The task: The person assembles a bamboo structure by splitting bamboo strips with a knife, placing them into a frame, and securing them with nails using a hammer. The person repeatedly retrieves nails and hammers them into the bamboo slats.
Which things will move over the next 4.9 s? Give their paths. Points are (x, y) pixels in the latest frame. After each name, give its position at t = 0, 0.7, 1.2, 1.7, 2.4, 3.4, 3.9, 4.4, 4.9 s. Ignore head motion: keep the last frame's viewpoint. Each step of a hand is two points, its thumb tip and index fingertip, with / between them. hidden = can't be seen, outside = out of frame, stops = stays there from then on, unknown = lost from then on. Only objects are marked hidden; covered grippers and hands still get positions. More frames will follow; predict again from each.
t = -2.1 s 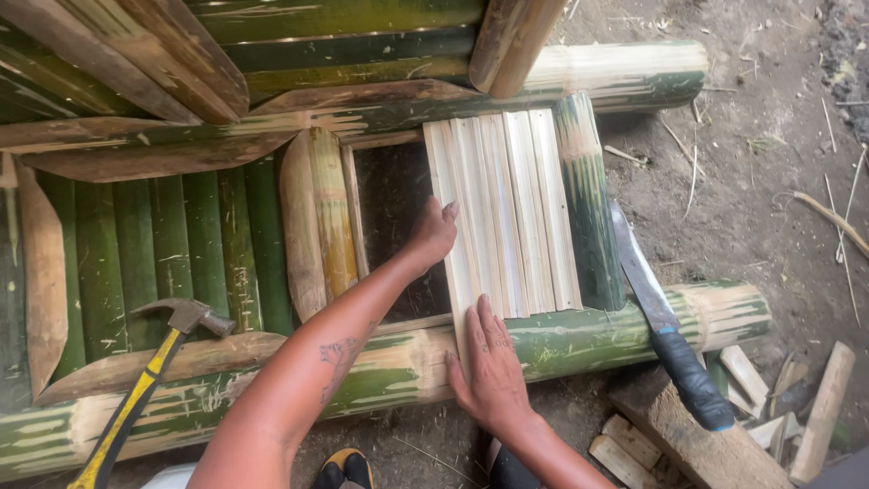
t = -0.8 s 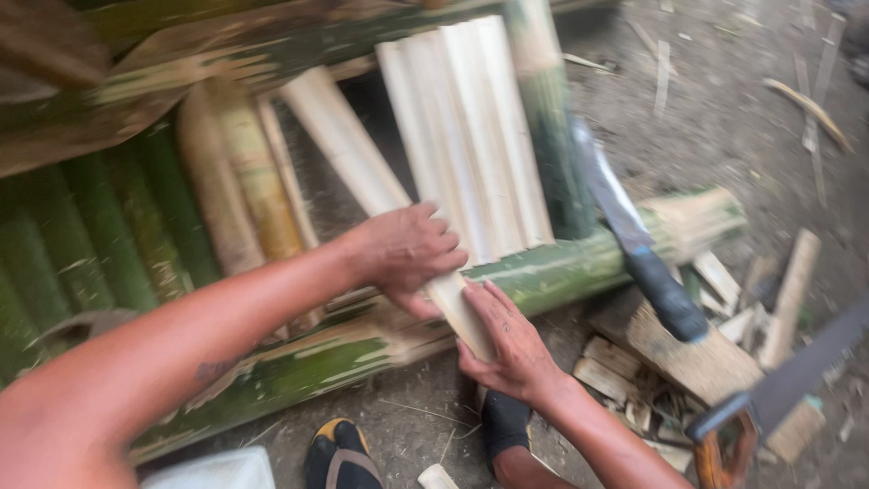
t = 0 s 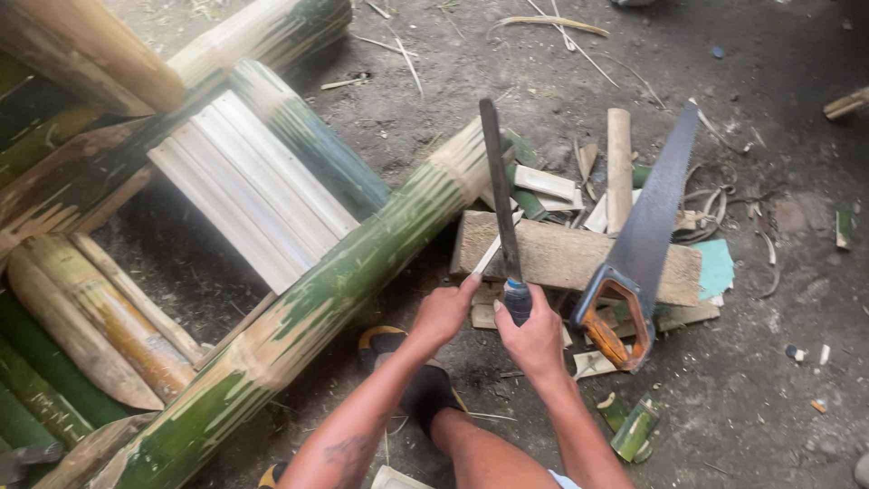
pale bamboo slat: (489, 254) (517, 250) (515, 267) (503, 276) (506, 274) (190, 285) (212, 231) (216, 223) (228, 219)
machete with dark handle: (504, 211) (509, 233) (511, 238) (504, 243) (508, 227) (486, 188) stops
left hand: (476, 277)/(463, 308) (508, 267)/(493, 305) (491, 310)/(472, 319) (462, 337)/(458, 338) (448, 335)/(447, 336) (244, 280)/(245, 261) (217, 243)/(211, 236) (242, 216)/(250, 228) (243, 205)/(249, 225)
right hand: (504, 306)/(516, 290) (513, 313)/(526, 298) (505, 314)/(518, 305) (503, 312)/(517, 299) (500, 316)/(510, 309) (300, 270)/(266, 218) (272, 263)/(273, 244) (266, 251)/(265, 235) (246, 250)/(244, 236)

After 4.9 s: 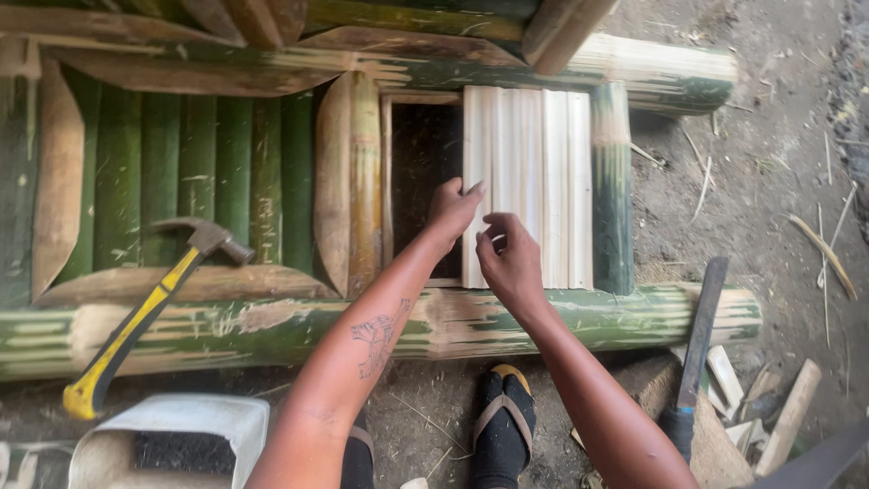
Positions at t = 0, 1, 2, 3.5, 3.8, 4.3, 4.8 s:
yellow and black claw hammer: (152, 306) (177, 353) (549, 138) (531, 106) (581, 71) (525, 113) (515, 122)
left hand: (485, 180)/(471, 197) (240, 402)/(241, 401) (452, 69)/(453, 69) (486, 141)/(469, 159) (486, 145)/(470, 162) (488, 142)/(472, 163) (490, 136)/(470, 153)
right hand: (480, 232)/(486, 217) (241, 376)/(215, 332) (532, 198)/(527, 193) (535, 140)/(535, 159) (567, 128)/(553, 149) (527, 157)/(520, 183) (522, 162)/(527, 185)

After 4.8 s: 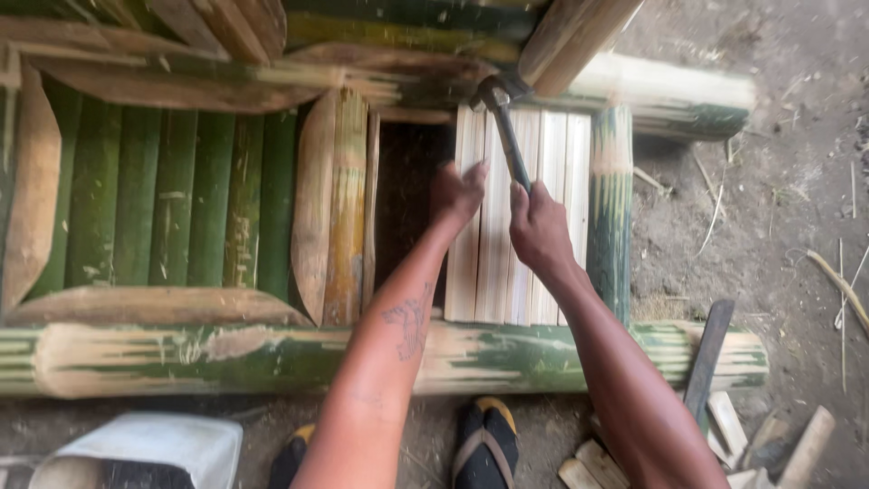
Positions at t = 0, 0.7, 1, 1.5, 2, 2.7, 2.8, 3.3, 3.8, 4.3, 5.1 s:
yellow and black claw hammer: (512, 149) (239, 390) (214, 450) (251, 435) (343, 390) (525, 376) (530, 379) (512, 369) (566, 403) (516, 376) (507, 308)
left hand: (489, 158)/(468, 173) (180, 419)/(177, 413) (220, 411)/(231, 414) (198, 447)/(187, 450) (274, 377)/(265, 371) (463, 301)/(465, 306) (469, 309)/(463, 318) (467, 314)/(460, 318) (464, 254)/(451, 269) (470, 252)/(466, 259) (331, 305)/(340, 296)
right hand: (519, 190)/(524, 214) (278, 419)/(308, 416) (257, 467)/(295, 455) (288, 461)/(326, 461) (375, 428)/(397, 437) (526, 416)/(527, 430) (533, 419)/(532, 435) (521, 416)/(524, 419) (549, 443)/(537, 436) (532, 419)/(528, 397) (444, 359)/(429, 335)

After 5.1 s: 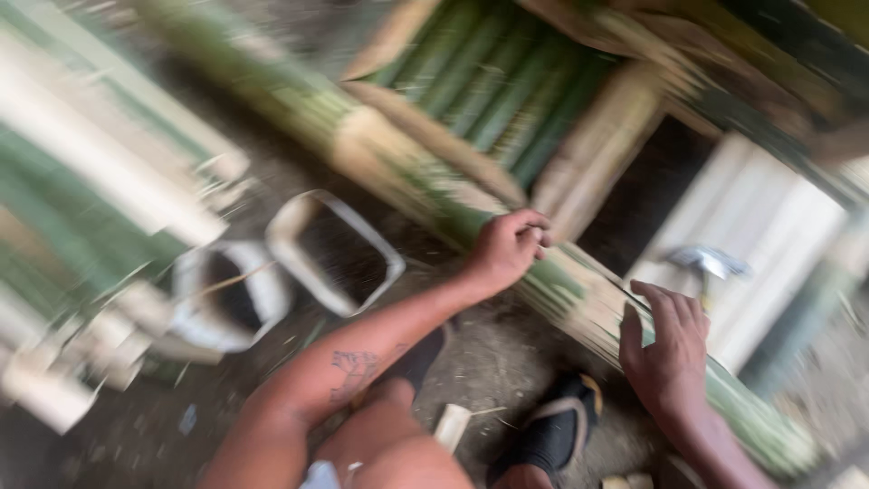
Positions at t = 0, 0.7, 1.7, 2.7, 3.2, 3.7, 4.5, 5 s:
pale bamboo slat: hidden hidden outside (430, 152) (671, 220) (714, 234) (711, 223) (440, 92)
left hand: (533, 227)/(543, 225) (142, 248)/(108, 252) (259, 204)/(270, 202) (546, 95)/(534, 94) (655, 172)/(643, 126) (670, 212)/(661, 165) (672, 213)/(673, 156) (493, 139)/(477, 131)
right hand: (624, 319)/(629, 292) (200, 293)/(199, 289) (304, 216)/(312, 203) (446, 273)/(462, 227) (565, 299)/(584, 280) (566, 345)/(605, 322) (558, 345)/(592, 322) (529, 290)/(530, 218)

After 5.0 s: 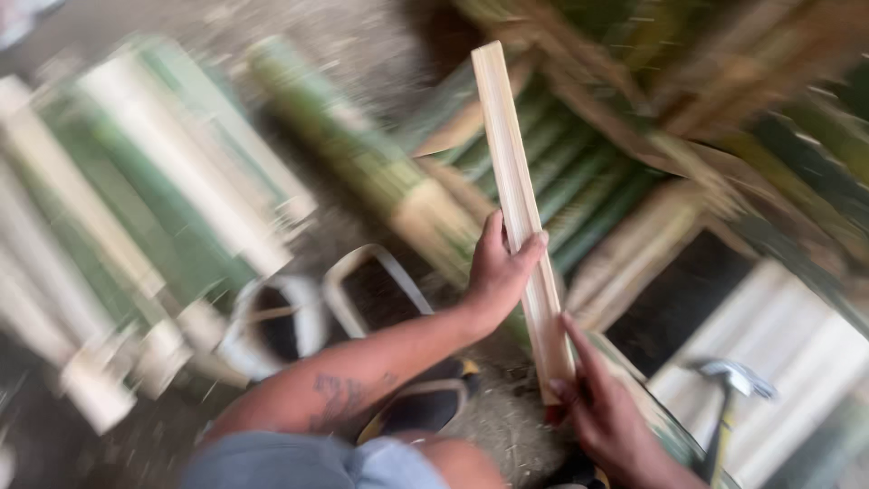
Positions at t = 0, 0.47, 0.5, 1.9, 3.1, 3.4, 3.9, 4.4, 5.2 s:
pale bamboo slat: (523, 224) (169, 171) (170, 167) (164, 153) (164, 153) (164, 153) (164, 153) (164, 153) hidden
pale bamboo slat: hidden hidden hidden hidden (268, 273) (296, 287) (324, 280) (528, 259) (641, 345)
left hand: (543, 236)/(528, 224) (221, 193)/(208, 184) (215, 192)/(205, 183) (187, 214)/(205, 226) (167, 278)/(149, 262) (111, 271)/(5, 279) (128, 264)/(110, 248) (508, 177)/(511, 188) (658, 322)/(639, 304)
right hand: (558, 384)/(567, 313) (282, 294)/(291, 245) (277, 292)/(288, 244) (245, 270)/(252, 261) (231, 273)/(232, 265) (233, 279)/(204, 234) (264, 260)/(242, 235) (561, 320)/(573, 300) (569, 429)/(613, 405)

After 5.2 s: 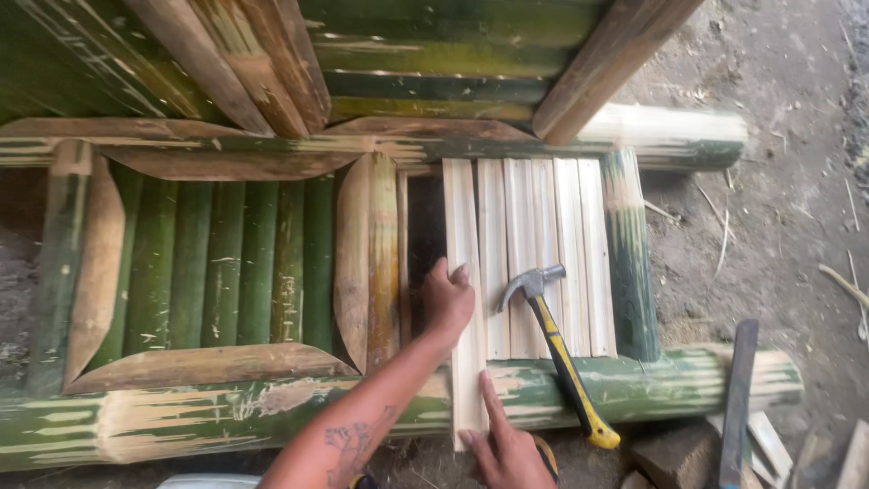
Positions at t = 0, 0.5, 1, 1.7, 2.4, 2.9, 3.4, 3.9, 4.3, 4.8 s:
machete with dark handle: (736, 424) (736, 424) (736, 424) (736, 424) (757, 471) outside outside outside outside outside
pale bamboo slat: (464, 302) (468, 297) (470, 296) (455, 306) (681, 460) outside outside outside outside outside
left hand: (461, 270)/(442, 262) (470, 284)/(486, 236) (448, 361)/(492, 319) (461, 391)/(482, 330) (658, 478)/outside outside outside outside outside outside
right hand: (468, 437)/(486, 372) (465, 421)/(490, 367) (468, 428)/(492, 376) (499, 452)/(507, 400) outside outside outside outside outside outside

